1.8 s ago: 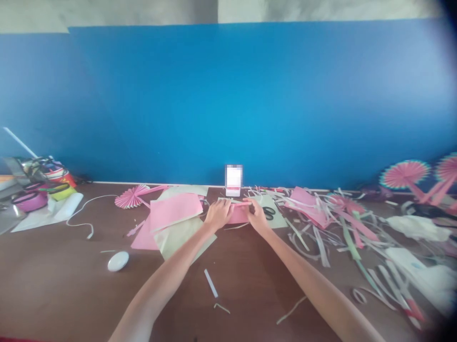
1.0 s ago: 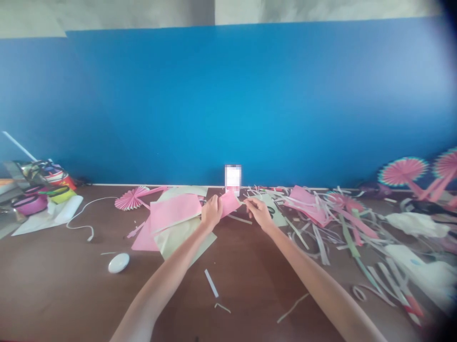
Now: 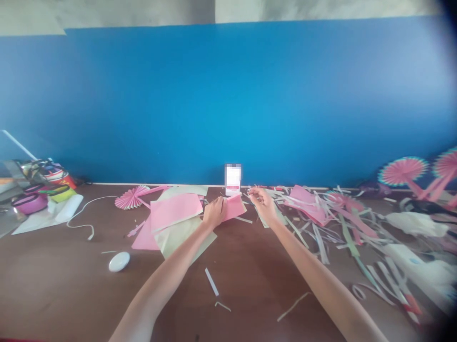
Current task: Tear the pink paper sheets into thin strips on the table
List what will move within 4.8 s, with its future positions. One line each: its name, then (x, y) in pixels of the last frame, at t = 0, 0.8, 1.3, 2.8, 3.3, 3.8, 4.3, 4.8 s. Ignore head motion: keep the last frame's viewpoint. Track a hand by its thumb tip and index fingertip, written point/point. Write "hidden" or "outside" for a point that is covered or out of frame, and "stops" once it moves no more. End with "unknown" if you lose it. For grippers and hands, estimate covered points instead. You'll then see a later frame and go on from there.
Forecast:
small pink paper sheet: (232, 207) (235, 214) (240, 216) (239, 228) (239, 230) (237, 231) (237, 222) (237, 224)
left hand: (224, 201)/(223, 205) (230, 206)/(228, 208) (240, 209)/(237, 209) (240, 203)/(245, 203) unknown
right hand: (253, 195)/(250, 190) (245, 201)/(242, 199) (245, 200)/(242, 201) (245, 203)/(240, 198) (243, 203)/(239, 199) (242, 204)/(240, 203) (246, 200)/(244, 198) (244, 204)/(245, 206)

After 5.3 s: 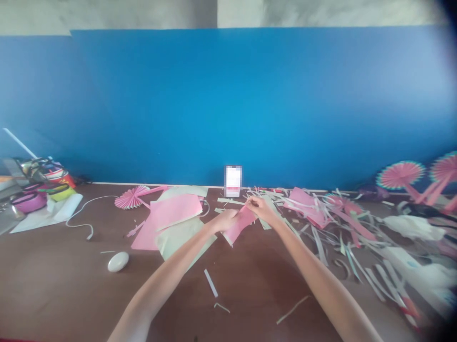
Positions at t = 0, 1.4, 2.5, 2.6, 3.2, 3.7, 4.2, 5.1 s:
right hand: (247, 204)/(247, 206) (245, 211)/(243, 214) (241, 215)/(241, 219) (240, 216)/(241, 220) (245, 215)/(246, 217) (248, 213)/(247, 215) (252, 210)/(249, 212) (257, 210)/(255, 212)

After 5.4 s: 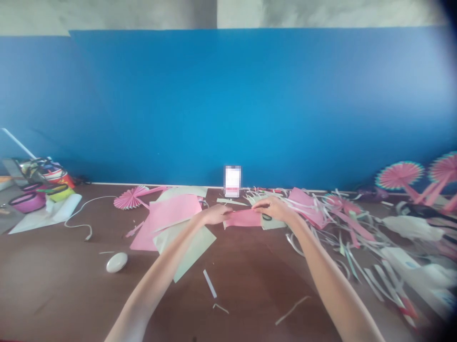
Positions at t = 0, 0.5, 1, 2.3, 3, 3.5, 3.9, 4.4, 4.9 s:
small pink paper sheet: (243, 219) (240, 223) (240, 220) (230, 226) (229, 223) (229, 218) (229, 220) (234, 215) (235, 213)
left hand: (235, 215)/(229, 220) (240, 216)/(235, 222) (239, 215)/(235, 221) (238, 217)/(239, 220) (237, 217)/(236, 218) (227, 219)/(237, 210) (225, 219)/(236, 209) (239, 205)/(240, 207) (238, 205)/(239, 209)
right hand: (255, 210)/(253, 211) (243, 214)/(243, 216) (247, 212)/(246, 215) (242, 215)/(239, 216) (242, 209)/(240, 211) (243, 210)/(237, 209) (245, 209)/(236, 208) (250, 206)/(240, 204) (249, 200)/(244, 201)

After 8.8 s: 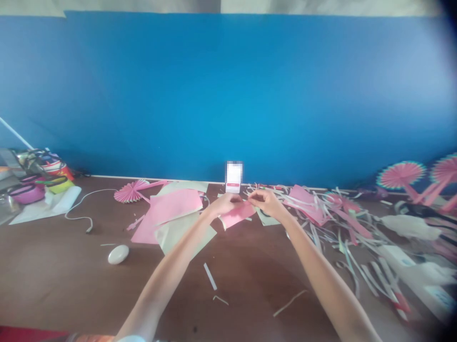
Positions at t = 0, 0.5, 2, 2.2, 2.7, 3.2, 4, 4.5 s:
left hand: (246, 204)/(244, 206) (246, 205)/(241, 205) (247, 208)/(239, 209) (242, 201)/(240, 207) (233, 214)/(239, 216) (243, 209)/(240, 209) (240, 212)/(236, 211) (242, 215)/(238, 214)
right hand: (250, 200)/(249, 201) (249, 202)/(248, 203) (246, 206)/(243, 207) (248, 205)/(246, 208) (246, 209)/(243, 210) (246, 209)/(248, 211) (244, 211)/(239, 209) (245, 212)/(243, 215)

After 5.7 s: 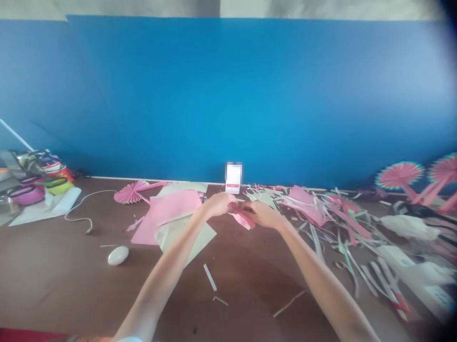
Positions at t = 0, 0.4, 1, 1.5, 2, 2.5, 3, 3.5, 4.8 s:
left hand: (239, 212)/(236, 212) (238, 211)/(234, 211) (238, 212)/(235, 212) (236, 213)/(237, 210) (233, 208)/(234, 208) (237, 209)/(236, 211) (242, 211)/(237, 216) (230, 210)/(231, 213) (223, 207)/(228, 207)
right hand: (243, 211)/(241, 214) (243, 210)/(238, 211) (244, 215)/(245, 216) (247, 213)/(241, 212) (247, 209)/(242, 210) (244, 209)/(237, 207) (244, 211)/(242, 211) (248, 208)/(248, 212) (253, 210)/(255, 215)

